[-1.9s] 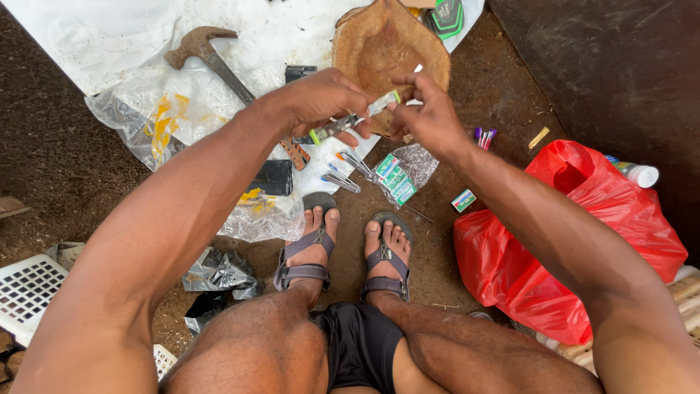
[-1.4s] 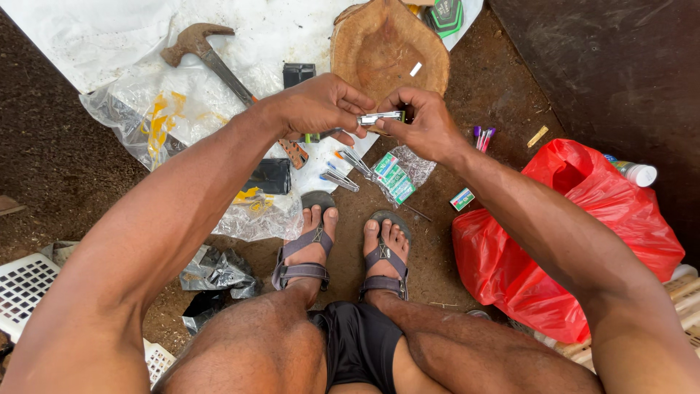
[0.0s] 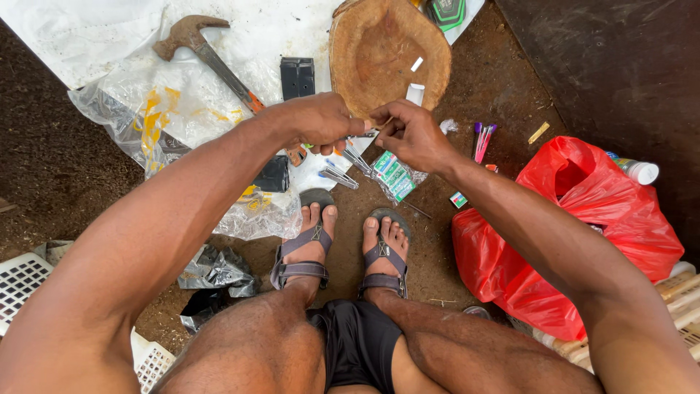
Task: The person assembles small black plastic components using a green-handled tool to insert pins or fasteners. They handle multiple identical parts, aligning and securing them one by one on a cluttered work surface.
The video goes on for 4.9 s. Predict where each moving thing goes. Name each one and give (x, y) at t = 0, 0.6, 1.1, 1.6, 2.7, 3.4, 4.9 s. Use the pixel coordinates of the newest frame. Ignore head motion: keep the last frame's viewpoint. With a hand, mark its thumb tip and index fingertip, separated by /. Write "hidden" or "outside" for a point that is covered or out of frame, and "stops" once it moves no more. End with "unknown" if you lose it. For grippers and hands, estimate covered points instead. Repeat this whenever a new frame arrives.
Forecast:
green-tipped metal stapler: (369, 132) (366, 129) (377, 116) (380, 128) (383, 118) (377, 79) (377, 79)
orange-tipped metal stapler: (357, 161) (357, 161) (357, 161) (357, 161) (357, 161) (357, 161) (365, 210)
left hand: (373, 126)/(343, 149) (372, 103)/(381, 122) (379, 124)/(381, 127) (381, 136)/(384, 130) (378, 163)/(375, 143) (320, 161)/(322, 157) (357, 190)/(351, 178)
right hand: (379, 143)/(375, 120) (376, 124)/(381, 122) (385, 116)/(390, 111) (397, 109)/(406, 78) (398, 105)/(396, 73) (365, 160)/(374, 156) (395, 194)/(391, 186)

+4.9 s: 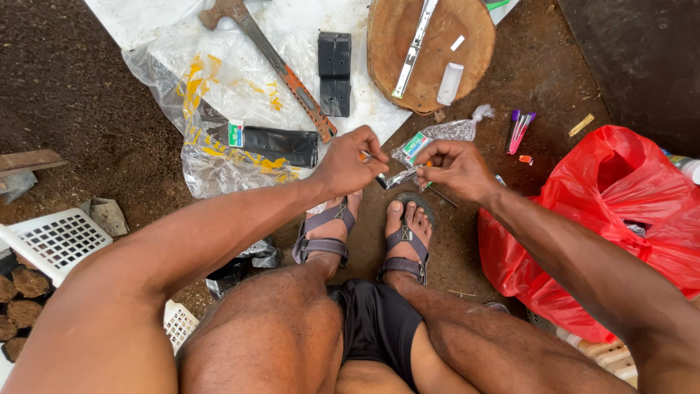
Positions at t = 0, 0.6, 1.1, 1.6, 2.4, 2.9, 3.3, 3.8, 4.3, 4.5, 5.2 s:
orange-tipped metal stapler: (394, 177) (418, 159) (416, 154) (388, 154) (407, 164) (406, 156) (402, 154) (450, 91) (482, 81) (486, 88) (497, 59)
folded black perforated plastic bags: (335, 74) (335, 74) (335, 74) (335, 74) (335, 74) (330, 70) (335, 67) (365, 40) (430, 80) (424, 73) (441, 87)
left hand: (382, 165)/(377, 153) (418, 155)/(399, 181) (415, 155)/(406, 176) (392, 126)/(395, 131) (370, 174)/(378, 159) (336, 81)/(309, 67) (336, 75)/(322, 71) (358, 37)/outside (402, 56)/(418, 45) (408, 63)/(418, 50) (410, 94)/(432, 65)
right hand: (422, 172)/(418, 164) (420, 166)/(410, 153) (426, 160)/(418, 144) (418, 163)/(418, 120) (399, 152)/(397, 159) (392, 153)/(391, 155) (387, 165)/(388, 153) (406, 109)/(418, 84) (435, 91)/(450, 82) (436, 99)/(453, 69) (447, 75)/(453, 71)

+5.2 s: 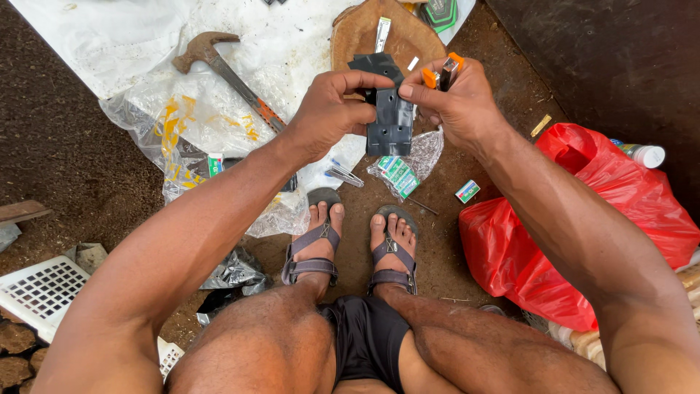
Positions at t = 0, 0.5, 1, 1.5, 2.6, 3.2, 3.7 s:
orange-tipped metal stapler: (443, 76) (451, 80) (442, 88) (449, 83) (422, 90) stops
folded black perforated plastic bags: (386, 102) (380, 68) (367, 46) (360, 29) (356, 17) (360, 24) (361, 23)
left hand: (373, 113)/(389, 87) (368, 97)/(386, 70) (373, 85)/(373, 46) (372, 81)/(360, 25) (375, 75)/(353, 10) (381, 79)/(359, 13) (382, 84)/(363, 18)
right hand: (403, 94)/(408, 90) (408, 94)/(414, 82) (399, 101)/(415, 75) (405, 96)/(425, 77) (405, 98)/(418, 85) (404, 95)/(418, 83) (406, 92)/(422, 82)

